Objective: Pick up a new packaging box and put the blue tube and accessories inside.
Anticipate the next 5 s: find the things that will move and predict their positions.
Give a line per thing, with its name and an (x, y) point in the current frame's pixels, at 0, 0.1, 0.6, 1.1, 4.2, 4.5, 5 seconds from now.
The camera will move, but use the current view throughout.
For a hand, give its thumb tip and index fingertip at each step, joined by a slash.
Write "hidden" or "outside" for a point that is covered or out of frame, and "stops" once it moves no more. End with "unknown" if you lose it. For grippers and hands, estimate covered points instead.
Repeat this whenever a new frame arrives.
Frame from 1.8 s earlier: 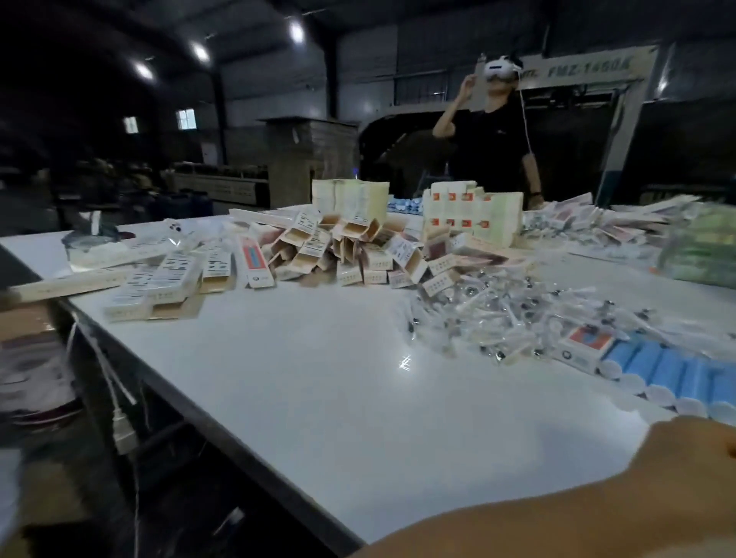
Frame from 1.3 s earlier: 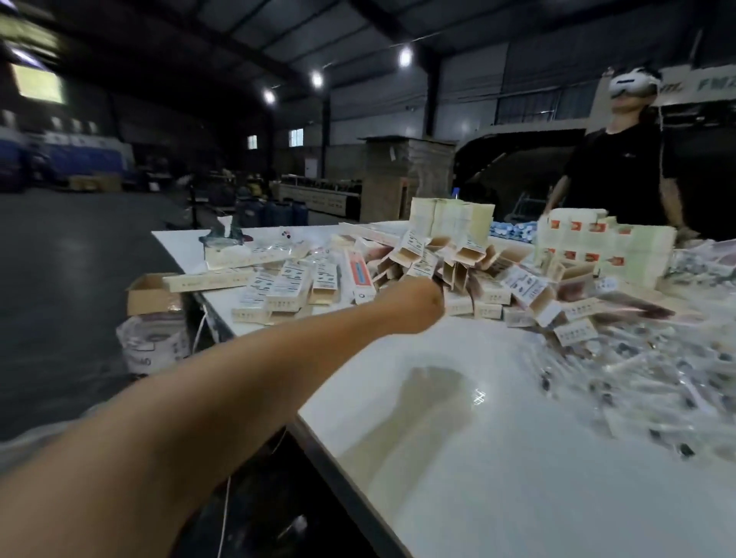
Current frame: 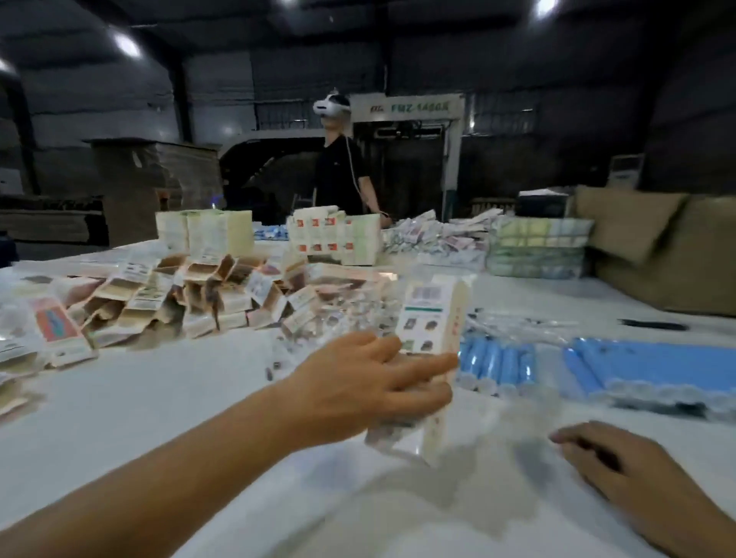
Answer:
white and red toothbrush box: hidden hidden (608, 508) (562, 460) hidden (526, 443) (558, 452)

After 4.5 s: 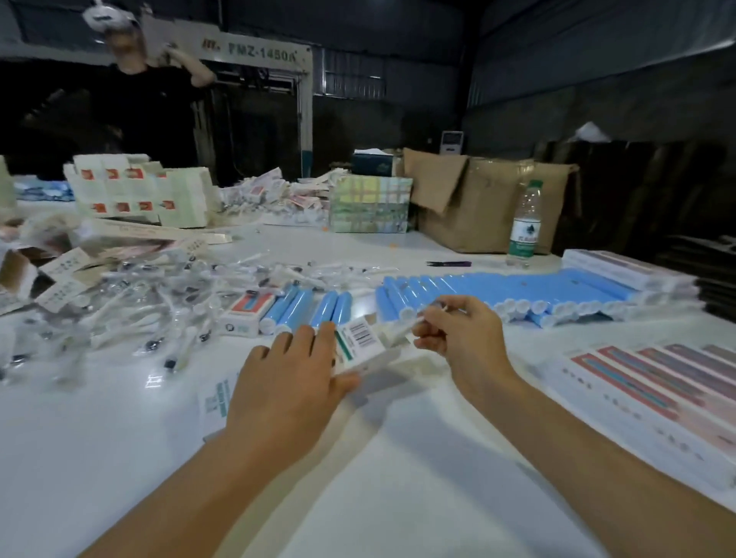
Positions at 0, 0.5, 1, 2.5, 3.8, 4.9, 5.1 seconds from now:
white and red toothbrush box: (293, 377) (320, 378) (305, 383) (315, 393) (308, 393) (316, 347) (317, 366)
left hand: (355, 365)/(330, 311) (378, 365)/(348, 307) (371, 365)/(341, 306) (388, 379)/(359, 315) (366, 403)/(335, 343) (292, 272)/(326, 288) (279, 303)/(328, 317)
right hand: (423, 311)/(432, 301) (408, 302)/(398, 308) (390, 339)/(374, 331) (375, 343)/(373, 358) (383, 358)/(373, 328) (387, 326)/(384, 298) (312, 398)/(324, 313)

